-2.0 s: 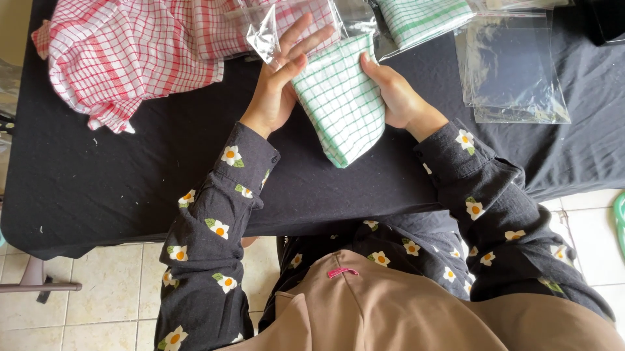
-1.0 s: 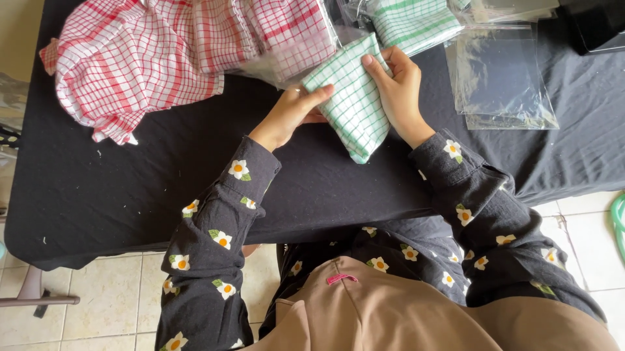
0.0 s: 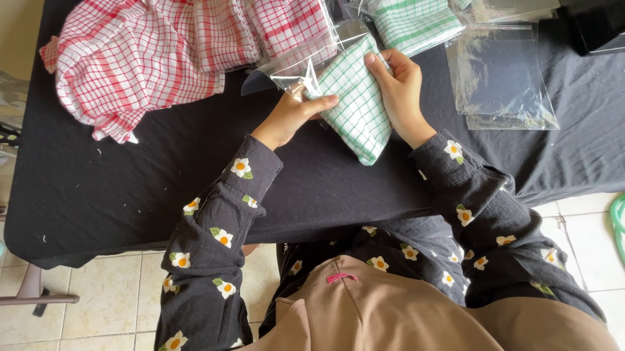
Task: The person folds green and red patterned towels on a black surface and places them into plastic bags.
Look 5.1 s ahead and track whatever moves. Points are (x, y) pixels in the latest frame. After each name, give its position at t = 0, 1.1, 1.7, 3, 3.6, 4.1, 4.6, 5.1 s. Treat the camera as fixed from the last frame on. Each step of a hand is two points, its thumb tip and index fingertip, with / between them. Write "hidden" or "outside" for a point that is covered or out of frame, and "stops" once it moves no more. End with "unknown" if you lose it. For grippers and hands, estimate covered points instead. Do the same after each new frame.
green checked towel: (353, 99) (344, 103) (338, 96) (353, 92) (344, 82) (351, 81) (384, 72) (347, 102)
clear plastic bag: (308, 57) (293, 44) (295, 43) (339, 70) (347, 82) (351, 81) (392, 84) (348, 108)
left hand: (336, 98)/(315, 81) (307, 70)/(274, 14) (311, 79)/(304, 52) (361, 123)/(363, 55) (405, 167)/(421, 106) (392, 133)/(393, 73) (368, 111)/(359, 52) (291, 73)/(291, 55)
right hand: (368, 56)/(369, 66) (356, 97)/(338, 80) (343, 83)/(364, 67) (374, 68)/(348, 71) (401, 64)/(370, 61) (408, 49)/(371, 39) (418, 45)/(378, 25) (321, 129)/(308, 99)

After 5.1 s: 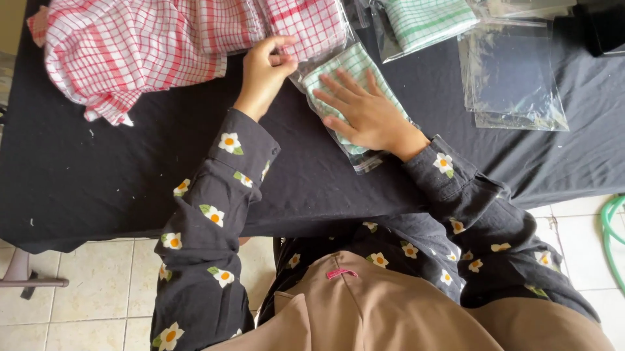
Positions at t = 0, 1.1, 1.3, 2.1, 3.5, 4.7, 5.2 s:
green checked towel: (353, 96) (331, 82) (329, 95) (328, 44) (389, 11) (426, 12) outside
clear plastic bag: (353, 101) (335, 92) (332, 102) (346, 35) (402, 11) (432, 19) (438, 2)
left hand: (296, 62)/(297, 43) (382, 134)/(388, 99) (368, 104)/(376, 82) (267, 16)/(271, 15) (300, 33)/(298, 5) (214, 67)/(210, 47) (215, 56)/(211, 55)
right hand: (325, 121)/(312, 90) (321, 142)/(302, 130) (319, 148)/(299, 139) (395, 71)/(392, 7) (401, 32)/(411, 19) (408, 49)/(425, 20) (407, 49)/(422, 22)

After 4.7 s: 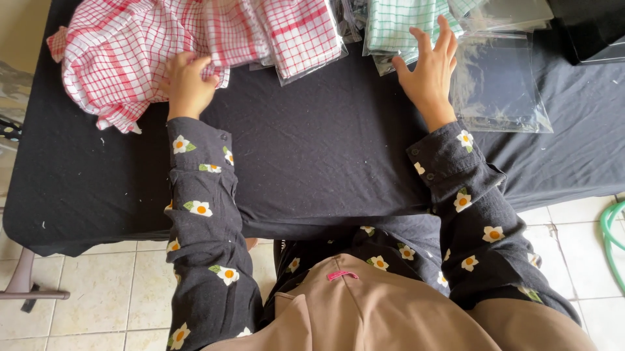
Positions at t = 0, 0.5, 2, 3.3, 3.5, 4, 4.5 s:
red checked towel: (142, 60) (145, 59) (303, 80) (337, 75) (333, 76) (319, 73) (326, 81)
left hand: (215, 78)/(211, 60) (216, 68)/(212, 67) (375, 149)/(379, 148) (269, 122)/(250, 122) (250, 83)/(232, 102) (204, 64)/(219, 40) (227, 59)/(233, 41)
right hand: (397, 59)/(411, 32) (396, 59)/(408, 34) (339, 84)/(333, 75) (382, 143)/(380, 123) (368, 168)/(356, 146) (431, 63)/(416, 54) (433, 89)/(401, 70)

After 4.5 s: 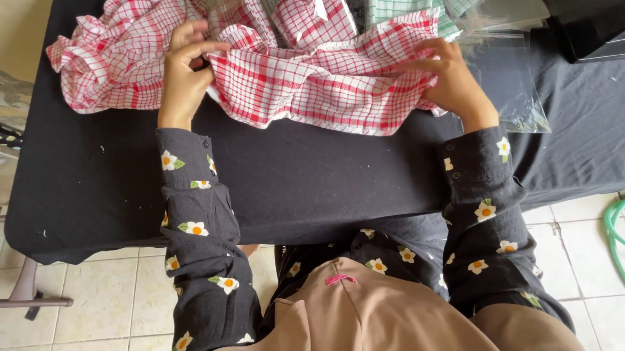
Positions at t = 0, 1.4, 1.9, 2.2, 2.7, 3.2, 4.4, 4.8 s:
red checked towel: (322, 83) (334, 99) (324, 96) (319, 94) (320, 90) (320, 89) (329, 92) (331, 93)
left hand: (224, 64)/(229, 45) (229, 68)/(235, 62) (216, 51)/(217, 55) (208, 53)/(204, 68) (197, 62)/(195, 77) (200, 56)/(204, 65) (209, 94)/(225, 95) (220, 75)/(203, 74)
right hand: (429, 89)/(398, 70) (446, 62)/(432, 45) (437, 52)/(434, 35) (419, 68)/(424, 42) (423, 32)/(432, 36) (419, 26)/(434, 31) (456, 92)/(451, 88) (422, 59)/(445, 53)

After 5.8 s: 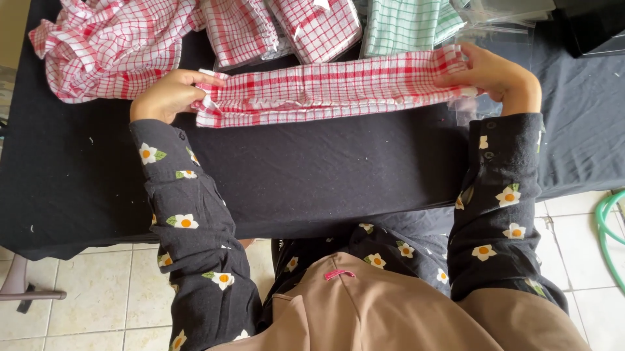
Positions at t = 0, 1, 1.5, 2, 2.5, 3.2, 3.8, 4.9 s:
green checked towel: (400, 24) (423, 15) stops
clear plastic bag: (400, 24) (423, 17) stops
red checked towel: (330, 90) (325, 94) (326, 93) (367, 86) (372, 85) (376, 89) (376, 64) (369, 85)
left hand: (202, 97)/(225, 85) (213, 113)/(214, 71) (210, 114)/(212, 67) (331, 83)/(314, 15) (315, 104)/(345, 76) (313, 99)/(296, 51) (354, 101)/(329, 35) (346, 122)/(374, 92)
right hand: (435, 81)/(455, 46) (435, 42)/(438, 26) (442, 27)/(446, 15) (371, 46)/(328, 55) (380, 74)/(390, 34) (327, 119)/(339, 63) (371, 75)/(348, 77) (387, 64)/(393, 43)

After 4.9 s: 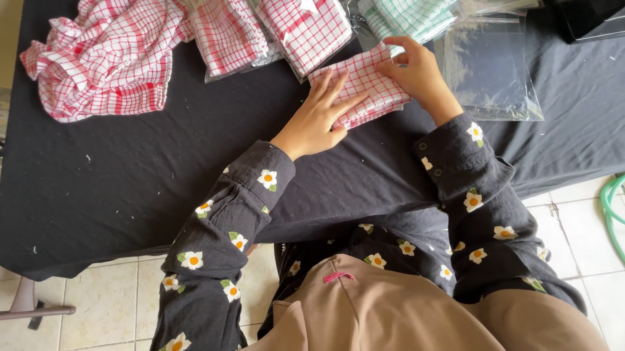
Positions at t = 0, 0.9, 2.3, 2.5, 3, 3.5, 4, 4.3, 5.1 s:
red checked towel: (361, 86) (363, 89) (354, 93) (350, 92) (361, 103) (363, 124) (370, 110) (363, 74) (357, 73)
clear plastic bag: (490, 68) (473, 63) (280, 64) (247, 59) (251, 50) (268, 52) stops
left hand: (341, 125)/(367, 93) (338, 101)/(348, 81) (297, 64)/(299, 60) (267, 54)/(262, 51) (267, 54)/(265, 44) (268, 49)/(272, 46) (271, 47)/(276, 42) (272, 47)/(276, 39) (283, 52)/(288, 46)
right hand: (379, 64)/(383, 42) (505, 21)/(504, 26) (365, 57)/(364, 60) (347, 84)/(350, 59) (353, 92)/(372, 88) (373, 106)/(364, 120) (378, 102)/(362, 100) (379, 67)/(366, 59) (371, 69)/(357, 59)

